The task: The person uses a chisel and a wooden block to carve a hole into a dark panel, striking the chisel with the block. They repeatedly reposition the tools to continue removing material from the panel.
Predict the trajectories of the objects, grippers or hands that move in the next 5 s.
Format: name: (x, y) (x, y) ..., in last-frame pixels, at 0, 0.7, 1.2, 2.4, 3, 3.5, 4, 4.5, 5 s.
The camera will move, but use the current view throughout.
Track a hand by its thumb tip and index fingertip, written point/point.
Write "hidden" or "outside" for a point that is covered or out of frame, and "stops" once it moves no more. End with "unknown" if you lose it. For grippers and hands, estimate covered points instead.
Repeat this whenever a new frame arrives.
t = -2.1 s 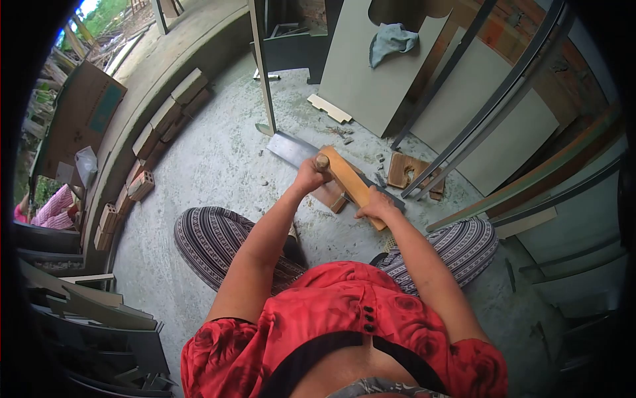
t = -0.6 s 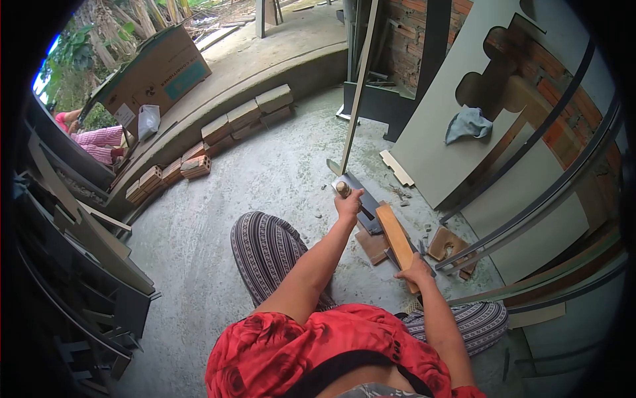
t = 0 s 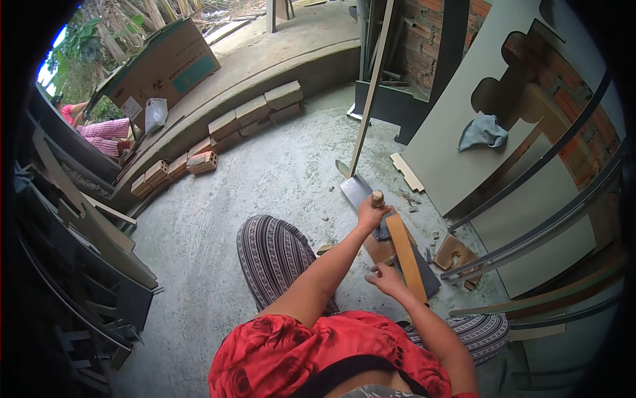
wooden-handled chisel: (377, 207) (380, 204) (384, 204) (388, 206) (386, 207) (385, 209) (377, 208) (388, 214) (390, 214)
long wooden striking block: (406, 257) (406, 257) (406, 257) (406, 257) (406, 257) (407, 259) (417, 253) (451, 212) (446, 207)
left hand: (390, 207)/(382, 205) (394, 206)/(388, 199) (396, 206)/(389, 200) (399, 208)/(393, 202) (398, 210)/(392, 205) (397, 213)/(392, 209) (390, 209)/(384, 207) (399, 219)/(393, 216) (402, 218)/(398, 216)
right hand: (368, 282)/(374, 272) (345, 275)/(331, 284) (334, 316)/(324, 291) (338, 313)/(326, 293) (386, 277)/(386, 264) (403, 281)/(424, 263) (411, 270)/(416, 268) (435, 249)/(444, 231) (421, 262)/(447, 231)

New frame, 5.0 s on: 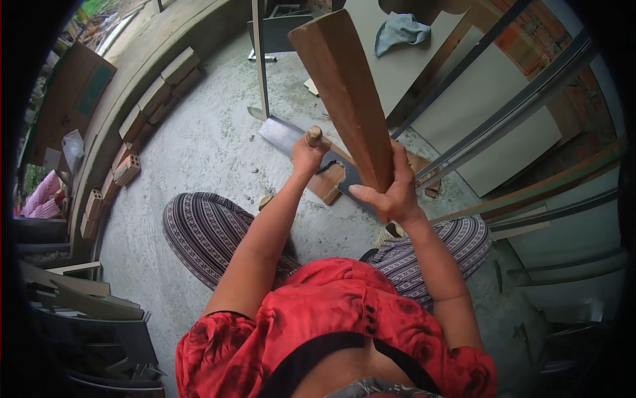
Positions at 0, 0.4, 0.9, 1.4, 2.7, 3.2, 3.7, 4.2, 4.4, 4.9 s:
wooden-handled chisel: (313, 142) (314, 143) (314, 141) (315, 144) (318, 144) (318, 145) (319, 148) (296, 145) (286, 150) (307, 139)
long wooden striking block: (353, 109) (355, 113) (356, 111) (374, 139) (379, 110) (363, 123) (363, 150) (362, 187) (363, 186) (367, 183)
left hand: (328, 142)/(323, 141) (330, 142)/(325, 139) (328, 140)/(324, 138) (327, 146)/(320, 144) (330, 150)/(324, 146) (330, 149)/(325, 144) (331, 152)/(325, 147) (310, 143)/(303, 142) (293, 142)/(290, 143) (319, 139)/(314, 138)
right hand: (355, 188)/(376, 142) (356, 184)/(375, 144) (355, 188)/(376, 150) (367, 185)/(385, 161) (369, 178)/(389, 141) (366, 193)/(381, 155) (363, 194)/(377, 169) (363, 211)/(381, 183) stops

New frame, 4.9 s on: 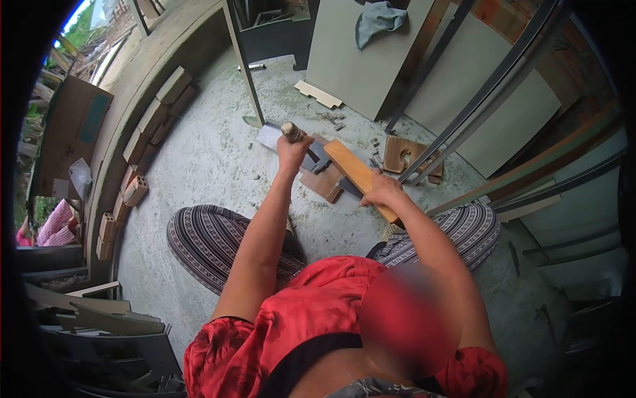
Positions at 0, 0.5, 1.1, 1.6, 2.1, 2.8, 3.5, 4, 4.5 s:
wooden-handled chisel: (298, 140) (306, 144) (307, 145) (310, 144) (311, 146) (282, 148) (300, 140) (305, 144) (309, 147)
long wooden striking block: (359, 177) (360, 177) (358, 109) (348, 125) (344, 151) (358, 182) (359, 179) (360, 179) (357, 173)
left hand: (310, 139)/(305, 139) (318, 148)/(312, 145) (319, 149)/(313, 145) (322, 150)/(317, 146) (324, 148)/(320, 141) (288, 140)/(286, 143) (309, 139)/(304, 137) (315, 146)/(309, 143) (321, 151)/(313, 147)
right hand: (363, 206)/(377, 176) (362, 204)/(376, 175) (356, 173)/(374, 136) (361, 185)/(375, 140) (354, 192)/(366, 165) (360, 211)/(375, 183) (362, 209)/(377, 180) (364, 208)/(378, 180) (362, 199)/(375, 173)

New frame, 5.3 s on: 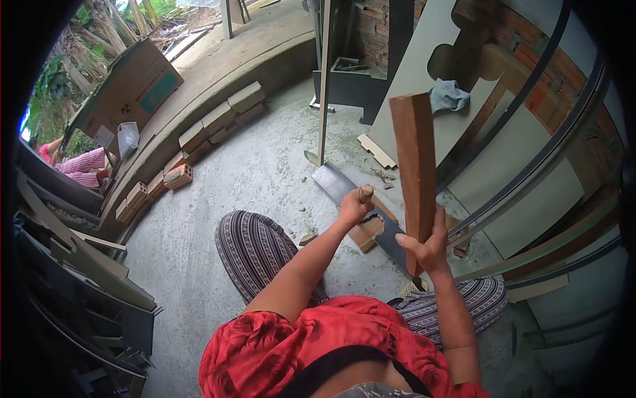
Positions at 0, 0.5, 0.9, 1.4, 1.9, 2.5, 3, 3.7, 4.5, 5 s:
wooden-handled chisel: (363, 201) (360, 199) (348, 191) (332, 193) (340, 192) (359, 194) (366, 199) (360, 192) (359, 206) (364, 199)
long wooden striking block: (416, 179) (406, 202) (400, 239) (398, 241) (398, 240) (399, 238) stops
left hand: (371, 206)/(368, 197) (370, 206)/(366, 197) (358, 194)/(354, 191) (337, 185)/(333, 185) (349, 189)/(343, 189) (367, 194)/(362, 193) (374, 207)/(369, 200) (371, 191)/(367, 191) (364, 215)/(362, 209) (371, 205)/(367, 201)
right hand: (401, 238)/(420, 208) (400, 241)/(416, 219) (400, 264)/(417, 242) (395, 271)/(413, 248) (394, 268)/(411, 245) stops

